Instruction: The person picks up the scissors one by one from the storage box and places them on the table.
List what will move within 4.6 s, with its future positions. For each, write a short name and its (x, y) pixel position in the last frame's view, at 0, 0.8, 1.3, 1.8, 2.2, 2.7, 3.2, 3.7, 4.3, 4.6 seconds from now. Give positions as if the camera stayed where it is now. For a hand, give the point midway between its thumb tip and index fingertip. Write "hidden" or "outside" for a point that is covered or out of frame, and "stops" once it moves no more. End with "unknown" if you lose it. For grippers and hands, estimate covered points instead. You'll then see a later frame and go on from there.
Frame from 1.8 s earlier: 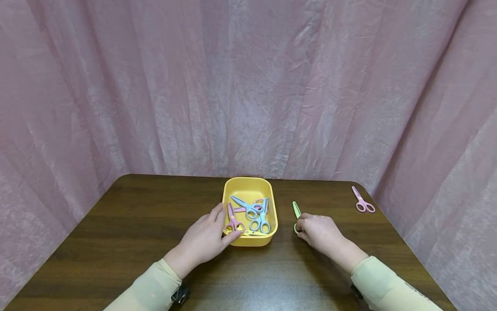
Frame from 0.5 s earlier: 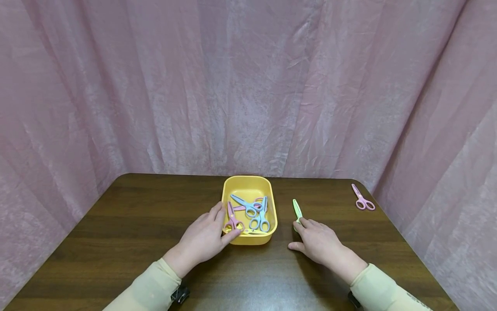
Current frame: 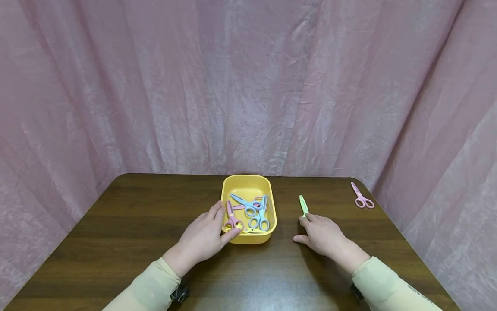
green scissors: (307, 213) (323, 206) (332, 202) (337, 199) (340, 197) (344, 197) stops
right hand: (295, 229) (310, 220) (318, 216) (323, 212) (326, 208) (330, 207) (332, 207) (333, 208) (323, 199) (306, 197)

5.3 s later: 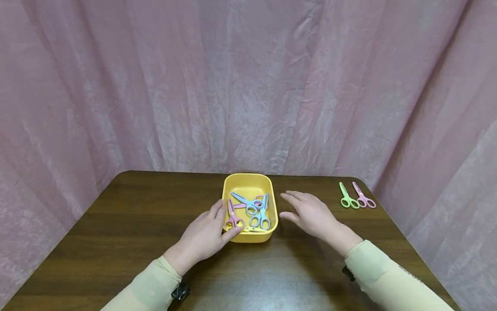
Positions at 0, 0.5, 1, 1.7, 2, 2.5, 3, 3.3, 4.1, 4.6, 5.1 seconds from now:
right hand: (279, 204) (270, 207) (267, 211) (261, 213) (254, 214) (248, 217) (250, 220) (252, 220) (252, 216) stops

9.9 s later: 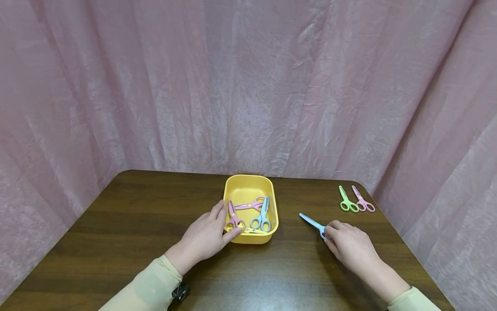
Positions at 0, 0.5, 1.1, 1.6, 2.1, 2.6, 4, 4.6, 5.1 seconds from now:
right hand: (324, 240) (324, 247) (323, 249) (320, 244) (313, 245) (313, 247) (312, 249) (314, 243) (316, 237)

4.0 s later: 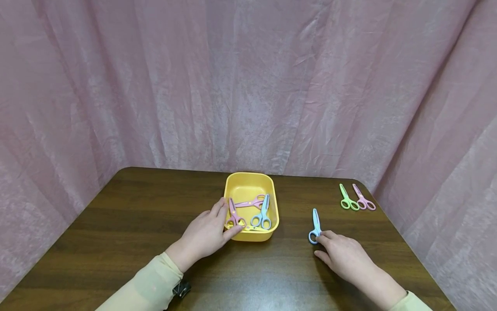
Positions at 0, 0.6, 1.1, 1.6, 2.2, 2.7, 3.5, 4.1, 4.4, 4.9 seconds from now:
light blue scissors: (318, 228) (320, 222) (322, 217) (323, 214) (322, 213) (322, 209) (325, 200) (328, 197) stops
right hand: (312, 247) (315, 241) (317, 235) (318, 231) (319, 229) (318, 224) (319, 214) (319, 209) stops

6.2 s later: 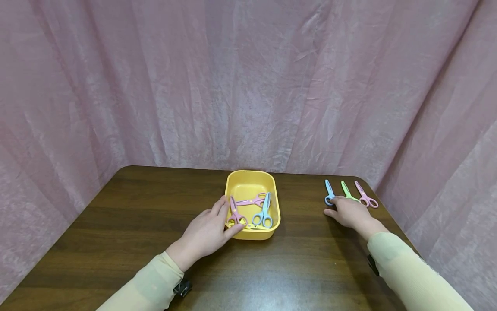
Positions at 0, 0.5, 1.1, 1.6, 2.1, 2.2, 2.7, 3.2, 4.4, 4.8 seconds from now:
right hand: (324, 206) (308, 201) (289, 204) (278, 204) (262, 209) (260, 211) (260, 220) (259, 224) (255, 224) (255, 224)

